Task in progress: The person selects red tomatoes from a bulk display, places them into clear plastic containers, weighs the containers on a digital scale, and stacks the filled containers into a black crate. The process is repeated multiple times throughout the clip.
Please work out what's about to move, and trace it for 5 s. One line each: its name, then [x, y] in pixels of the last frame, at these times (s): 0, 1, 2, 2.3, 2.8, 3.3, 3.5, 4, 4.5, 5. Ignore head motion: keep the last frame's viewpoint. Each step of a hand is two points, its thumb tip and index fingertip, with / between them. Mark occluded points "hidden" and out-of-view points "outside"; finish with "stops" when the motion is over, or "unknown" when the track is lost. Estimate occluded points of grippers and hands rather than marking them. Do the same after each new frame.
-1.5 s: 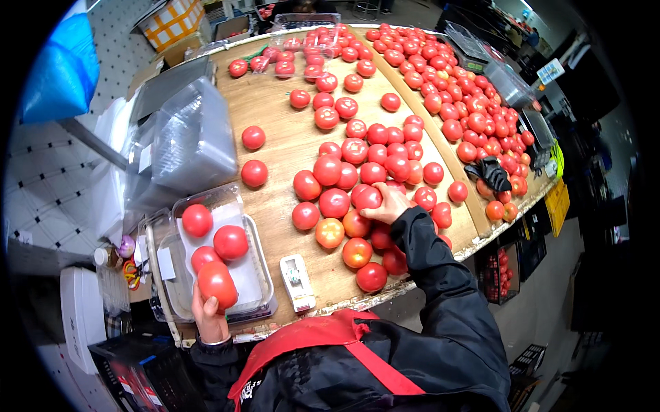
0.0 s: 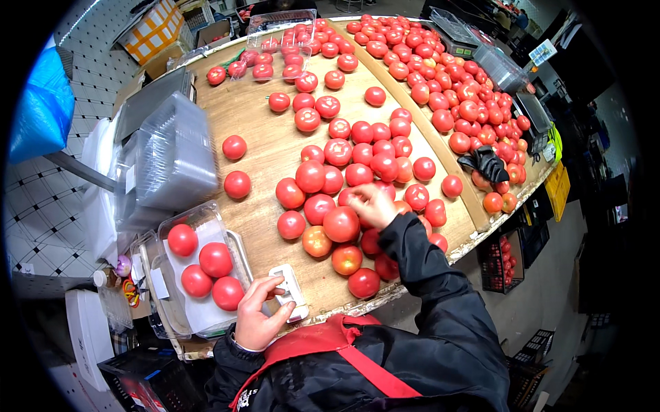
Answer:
clear plastic clamshell container: [204, 270] [204, 270] [204, 270] [204, 270] [204, 270] [204, 270] [217, 260] [217, 263] [213, 266] [198, 274]
red tomato: [228, 293] [228, 293] [228, 293] [228, 293] [228, 293] [228, 293] [228, 293] [228, 293] [228, 292] [190, 306]
red tomato: hidden hidden [286, 285] [210, 317] [214, 307] [213, 304] [212, 306] [212, 306] [210, 309] [165, 286]
left hand: [289, 305]/[279, 281] [272, 299]/[266, 284] [303, 309]/[263, 271] [224, 327]/[194, 307] [224, 321]/[199, 299] [220, 318]/[196, 294] [145, 310]/[141, 303] [191, 317]/[189, 294] [209, 323]/[198, 320] [174, 319]/[177, 315]
right hand: [348, 202]/[351, 190] [379, 170]/[380, 173] [297, 299]/[274, 261] [248, 284]/[240, 261] [208, 287]/[196, 261] [223, 229]/[219, 217] [257, 194]/[255, 188] [230, 173]/[226, 187] [219, 193]/[223, 199] [257, 268]/[259, 270]

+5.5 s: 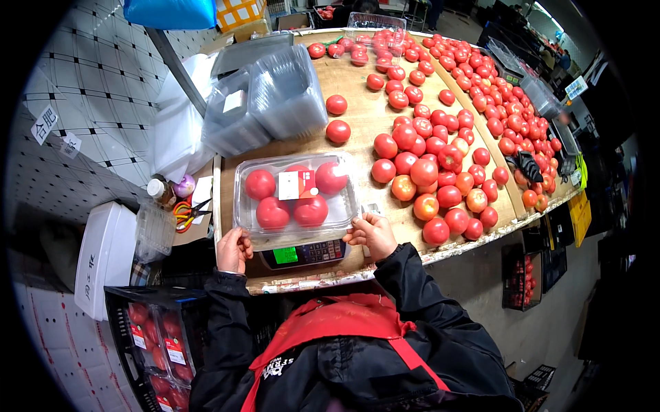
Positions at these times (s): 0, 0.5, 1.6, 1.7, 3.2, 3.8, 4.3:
clear plastic clamshell container: [295, 198] [293, 198] [293, 198] [293, 198] [298, 192] [259, 244] [189, 386]
red tomato: [272, 213] [270, 215] [270, 215] [270, 215] [274, 208] [253, 266] [207, 410]
red tomato: [260, 184] [258, 186] [258, 186] [258, 186] [262, 184] [215, 244] [183, 411]
left hand: [237, 228]/[244, 234] [293, 252]/[301, 254] [372, 304]/[373, 304] [376, 304]/[376, 305] [289, 254]/[290, 254] [233, 286]/[212, 269] outside
right hand: [355, 218]/[353, 225] [385, 249]/[379, 255] [371, 246]/[363, 248] [368, 245]/[363, 249] [354, 184]/[347, 185] [322, 212]/[291, 202] [161, 363]/[160, 353]

